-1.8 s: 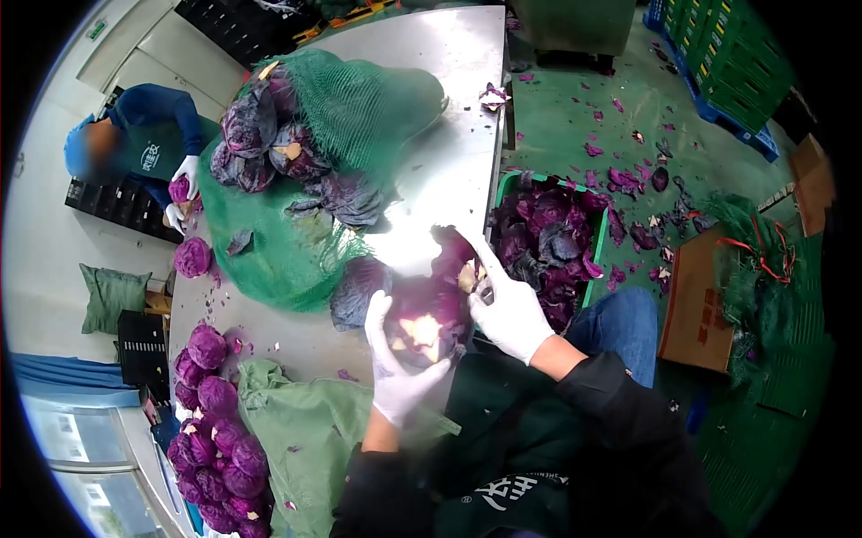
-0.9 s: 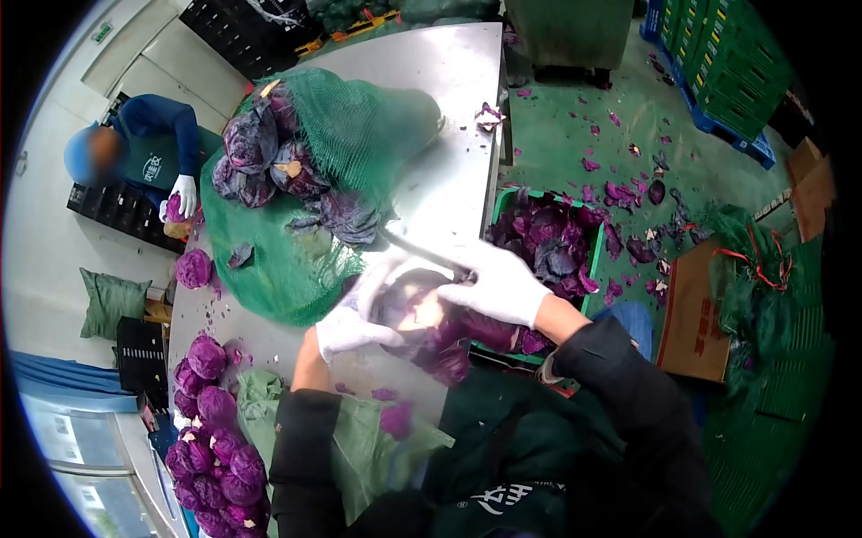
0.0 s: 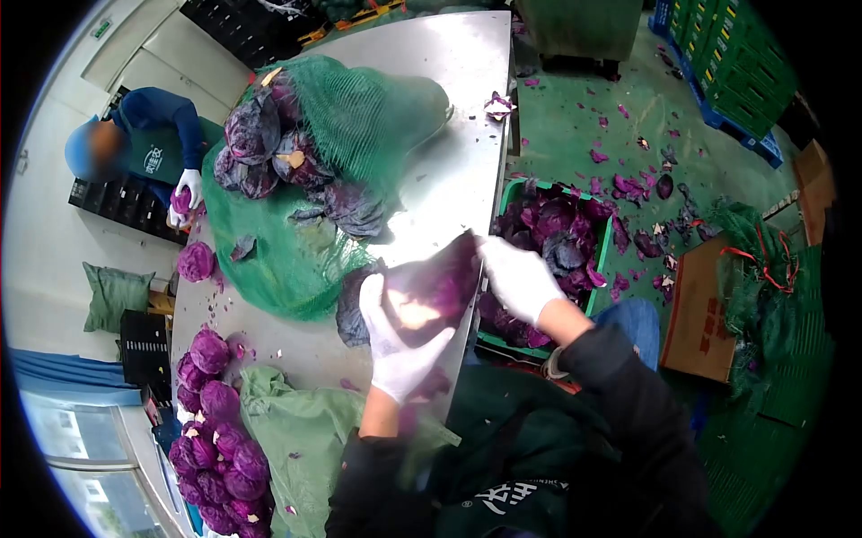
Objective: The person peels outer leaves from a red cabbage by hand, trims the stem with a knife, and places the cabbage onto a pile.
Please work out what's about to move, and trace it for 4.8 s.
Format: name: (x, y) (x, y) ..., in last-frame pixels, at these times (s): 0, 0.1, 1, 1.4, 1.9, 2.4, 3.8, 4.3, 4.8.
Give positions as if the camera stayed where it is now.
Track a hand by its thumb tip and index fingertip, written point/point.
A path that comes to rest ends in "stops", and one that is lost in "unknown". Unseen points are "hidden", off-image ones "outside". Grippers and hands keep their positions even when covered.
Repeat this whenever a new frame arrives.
red cabbage: (415, 303) (409, 305) (416, 303) (417, 291) (406, 315) (395, 315) (449, 292) (434, 289) (449, 278)
knife: (506, 226) (514, 223) hidden hidden (487, 223) (475, 294) (504, 223) (507, 243) (482, 260)
crinkled magenta cabbage leaf: hidden hidden hidden hidden (473, 266) (459, 256) hidden hidden hidden
left hand: (446, 333)/(377, 278) (442, 336)/(365, 288) (449, 334)/(384, 282) (447, 315)/(383, 276) (436, 342)/(370, 301) (429, 343)/(362, 306) (471, 315)/(408, 258) (457, 321)/(405, 252) (481, 316)/(415, 251)
right hand: (483, 260)/(476, 239) (509, 243)/(505, 232) (444, 330)/(443, 274) (447, 305)/(441, 266) (500, 238)/(490, 248) (420, 336)/(434, 276) (521, 251)/(528, 248) (508, 265)/(515, 260) (474, 289)/(473, 249)

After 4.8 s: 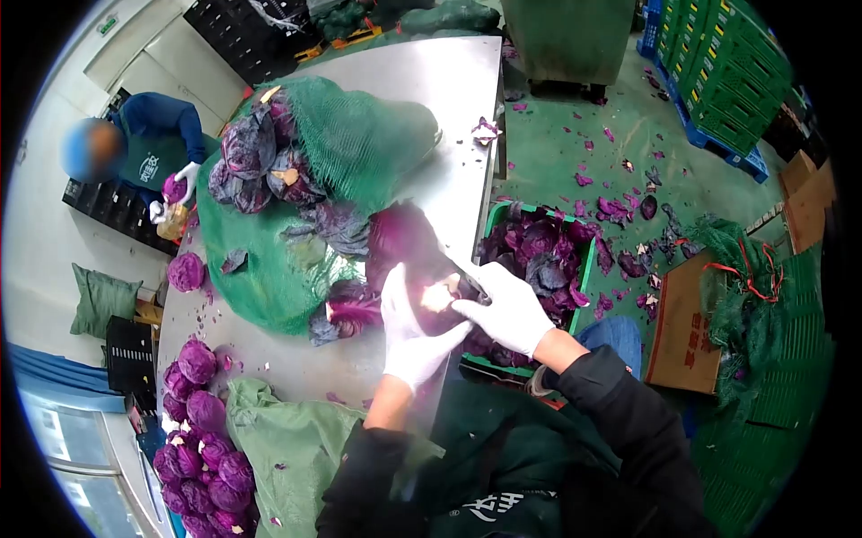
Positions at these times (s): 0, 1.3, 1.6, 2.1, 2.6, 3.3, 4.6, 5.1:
red cabbage: (434, 293) (436, 310) (439, 313) (443, 317) (436, 322) (390, 314) (369, 368) (342, 366)
knife: (465, 277) (505, 233) (473, 273) (456, 263) (444, 274) (437, 269) (464, 230) (386, 334)
left hand: (463, 330)/(402, 267) (455, 342)/(400, 284) (455, 345)/(414, 283) (437, 353)/(421, 288) (431, 356)/(411, 293) (412, 340)/(359, 289) (340, 372)/(352, 342) (302, 383)/(326, 346)
right hand: (457, 304)/(457, 267) (514, 248)/(511, 245) (446, 299)/(457, 238) (475, 272)/(482, 274) (460, 283)/(470, 275) (444, 294)/(437, 285) (456, 233)/(455, 225) (368, 377)/(363, 321)

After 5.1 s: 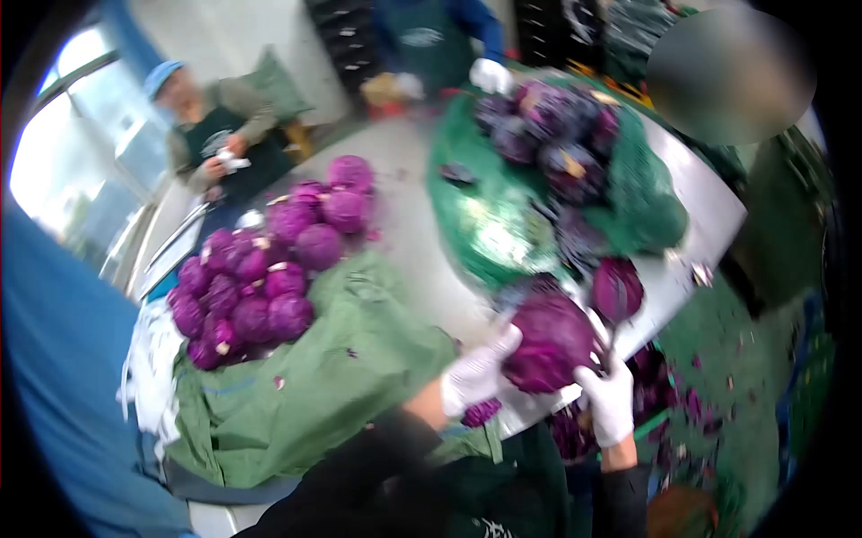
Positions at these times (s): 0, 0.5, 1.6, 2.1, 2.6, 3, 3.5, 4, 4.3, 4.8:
red cabbage: (548, 343) (531, 339) (491, 351) (490, 377) (462, 382) (453, 385) (378, 354) (218, 383) (222, 391) (227, 368)
knife: (606, 352) (610, 347) (585, 352) (556, 344) (516, 354) (506, 354) (492, 361) (505, 362) (526, 371) (575, 371)
left hand: (515, 328)/(532, 315) (501, 322)/(530, 310) (443, 340)/(494, 320) (443, 391)/(486, 337) (417, 396)/(450, 342) (402, 400)/(438, 345) (309, 372)/(356, 329) (194, 373)/(200, 376) (204, 377)/(205, 405) (232, 360)/(200, 366)
right hand: (570, 369)/(589, 327) (570, 378)/(591, 337) (541, 383)/(552, 341) (524, 383)/(532, 359) (479, 405)/(500, 360) (464, 412)/(490, 365) (461, 403)/(474, 365) (488, 388)/(488, 380) (510, 392)/(505, 385) (558, 386)/(553, 382)

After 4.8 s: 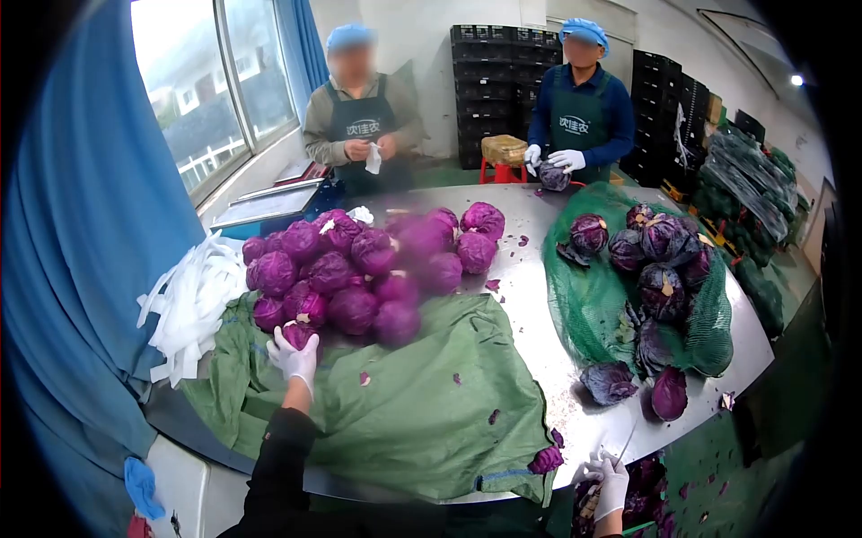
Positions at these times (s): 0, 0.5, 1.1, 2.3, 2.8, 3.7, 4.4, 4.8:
red cabbage: (661, 292) (661, 292) (661, 292) (661, 292) (661, 292) (661, 292) (662, 313) (642, 312)
knife: (624, 448) (621, 455) (622, 454) (620, 456) (622, 458) (685, 489) (675, 480) (668, 474)
left hand: (317, 337)/(276, 326) (403, 345)/(368, 308) (473, 376)/(455, 331) (535, 407)/(536, 364) (563, 411)/(579, 375) (664, 340)/(666, 342) (672, 310)/(680, 282) (658, 293)/(661, 285)
right hand: (607, 457)/(602, 454) (602, 462)/(598, 462) (603, 464)/(599, 462) (602, 465)/(598, 462) (611, 462)/(608, 455) (685, 482)/(683, 476) (666, 486)/(660, 483) (663, 478)/(655, 475)

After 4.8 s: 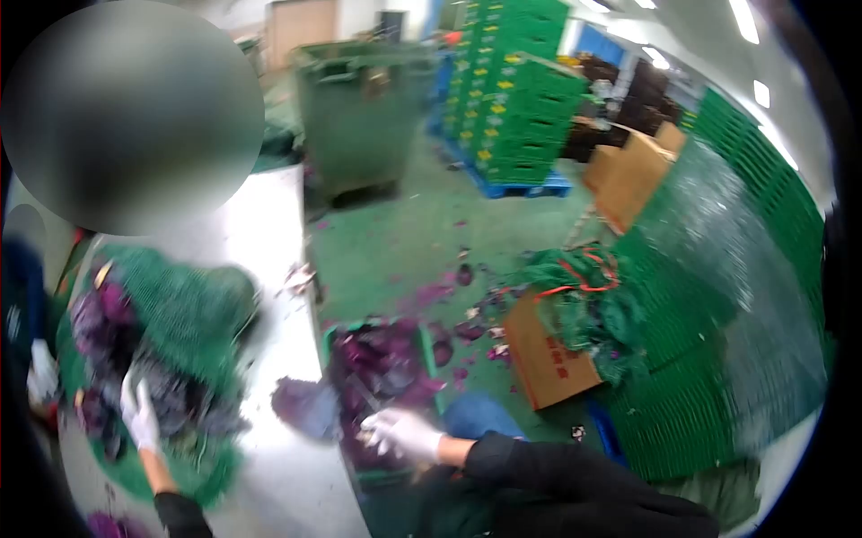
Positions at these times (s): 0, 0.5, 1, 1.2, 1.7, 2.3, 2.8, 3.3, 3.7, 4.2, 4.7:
red cabbage: (164, 397) (201, 441) (202, 472) (245, 495) (292, 477) (298, 502) (302, 500) (303, 497) (306, 496) (310, 497) (307, 514)
knife: (368, 410) (315, 425) (219, 447) (253, 460) hidden hidden (340, 490) (322, 471) (328, 471) hidden hidden
left hand: (140, 383)/(133, 370) (190, 470)/(157, 443) (210, 501)/(172, 484) (217, 510)/(212, 481) (289, 482)/(272, 460) (305, 515)/(254, 488) (317, 509)/(258, 482) (319, 507)/(261, 484) (317, 503)/(265, 483) (322, 498)/(277, 476) (316, 528)/(255, 490)
right hand: (371, 423)/(365, 428) (319, 456)/(309, 446) (212, 467)/(213, 437) (260, 498)/(254, 450) (304, 476)/(285, 437) (349, 372)/(342, 354) (352, 500)/(353, 491) (348, 490)/(343, 473) (348, 480)/(342, 463) (351, 481)/(347, 471) (348, 497)/(347, 485)

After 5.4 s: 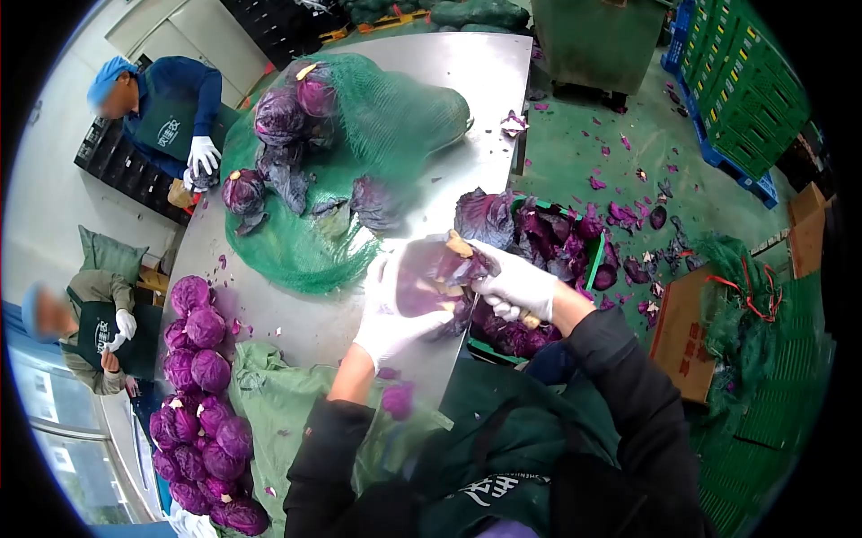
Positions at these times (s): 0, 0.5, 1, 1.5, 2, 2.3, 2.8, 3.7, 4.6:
red cabbage: (431, 285) (403, 299) (409, 300) (394, 316) (397, 334) (403, 338) (410, 326) (408, 322) (422, 320)
knife: (496, 301) (550, 243) (496, 239) (441, 236) hidden hidden hidden hidden (481, 254)
cabbage stem end with leaves: (465, 260) (534, 164) hidden hidden hidden hidden hidden hidden hidden
large purple cabbage leaf: hidden hidden hidden (419, 261) (346, 285) stops
torn purple cabbage leaf: hidden hidden hidden hidden hidden (449, 283) (436, 258) (479, 222) (479, 222)
left hand: (445, 318)/(405, 245) (417, 334)/(365, 272) (382, 282)/(367, 265) (361, 315)/(350, 300) (394, 335)/(362, 305) (395, 343)/(365, 309) (409, 336)/(384, 287) (397, 332)/(372, 330) (409, 310)/(381, 282)
right hand: (479, 291)/(458, 245) (530, 202)/(527, 210) (456, 294)/(449, 274) (459, 274)/(458, 256) (431, 325)/(430, 288) (474, 276)/(473, 274) (441, 259)/(444, 248) (459, 296)/(466, 279) (486, 257)/(487, 262)

